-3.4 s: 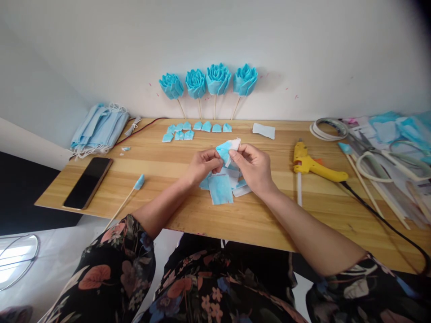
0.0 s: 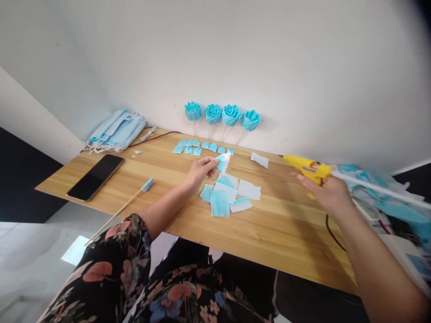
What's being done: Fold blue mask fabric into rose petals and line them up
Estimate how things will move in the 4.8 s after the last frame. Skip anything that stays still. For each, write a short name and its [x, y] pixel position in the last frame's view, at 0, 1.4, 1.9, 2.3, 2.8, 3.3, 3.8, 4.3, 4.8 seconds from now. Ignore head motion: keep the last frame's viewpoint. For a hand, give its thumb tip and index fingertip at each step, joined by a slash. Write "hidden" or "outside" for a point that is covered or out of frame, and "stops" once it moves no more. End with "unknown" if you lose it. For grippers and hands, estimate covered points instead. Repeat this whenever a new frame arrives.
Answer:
yellow hot glue gun: [311, 170] [263, 173] [264, 173] [264, 173] [270, 170] [256, 177] stops
right hand: [296, 176]/[295, 176] [262, 176]/[254, 181] [263, 175]/[255, 179] [263, 175]/[255, 179] [268, 174]/[259, 177] [256, 181]/[249, 190] [254, 182]/[249, 192] stops

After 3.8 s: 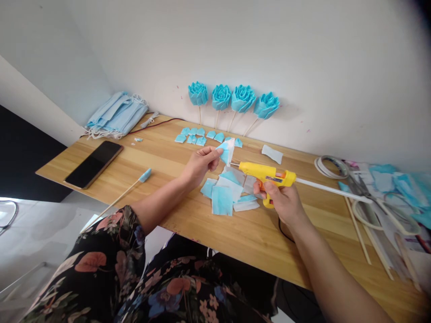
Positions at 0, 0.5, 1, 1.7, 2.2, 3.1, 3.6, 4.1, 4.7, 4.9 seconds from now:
folded blue and white mask fabric piece: [227, 151] [229, 151] [228, 151] [228, 151] [227, 151] [227, 148] [233, 154] [236, 162] [239, 167] [237, 169]
yellow hot glue gun: [266, 175] [265, 175] [265, 175] [265, 175] [265, 175] [274, 170] [318, 195] stops
left hand: [225, 149]/[214, 162] [226, 150]/[216, 162] [226, 150]/[216, 162] [224, 150]/[218, 158] [224, 149]/[221, 157] [224, 147]/[217, 156] [230, 153]/[224, 162] [234, 160]/[227, 169] [237, 163]/[229, 174] [238, 167]/[229, 175]
right hand: [264, 180]/[257, 191] [262, 181]/[256, 193] [262, 181]/[258, 194] [262, 181]/[258, 194] [262, 180]/[258, 194] [264, 177]/[267, 171] [325, 199]/[324, 178] [253, 167]/[247, 164] [242, 167]/[242, 169] [242, 169]/[242, 172]

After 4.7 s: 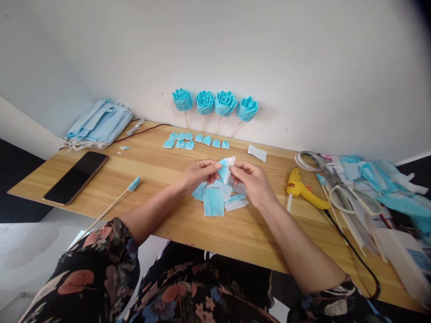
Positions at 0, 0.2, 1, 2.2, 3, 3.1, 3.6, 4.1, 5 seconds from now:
folded blue and white mask fabric piece: [226, 168] [224, 170] [225, 173] [225, 175] [224, 178] stops

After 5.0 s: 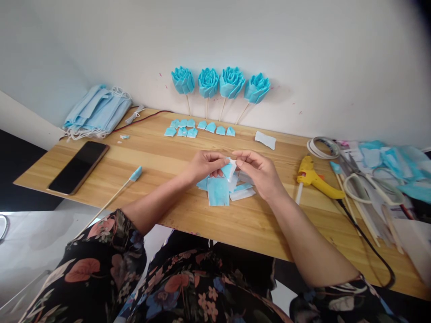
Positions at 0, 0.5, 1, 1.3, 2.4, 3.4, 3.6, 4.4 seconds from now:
folded blue and white mask fabric piece: [230, 169] [229, 170] [224, 161] [225, 162] [228, 159] stops
left hand: [230, 160]/[228, 169] [231, 161]/[230, 165] [225, 151]/[223, 158] [226, 151]/[223, 159] [232, 157]/[228, 160] [234, 163]/[230, 162] [232, 162]/[227, 162] [233, 165]/[229, 165]
right hand: [236, 161]/[232, 155] [236, 161]/[232, 156] [237, 163]/[227, 155] [233, 164]/[225, 164] [233, 163]/[234, 165] [232, 164]/[235, 168] [232, 163]/[235, 167] [237, 161]/[234, 151]

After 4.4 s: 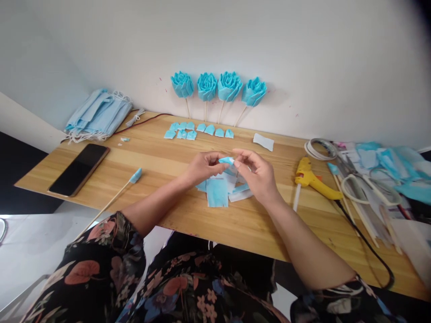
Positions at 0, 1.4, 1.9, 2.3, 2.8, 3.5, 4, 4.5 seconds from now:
right hand: [235, 162]/[232, 152] [231, 164]/[229, 154] [234, 160]/[231, 153] [242, 155]/[233, 152] [229, 166]/[228, 154] [228, 167]/[226, 155] [229, 166]/[228, 155] [231, 164]/[229, 154]

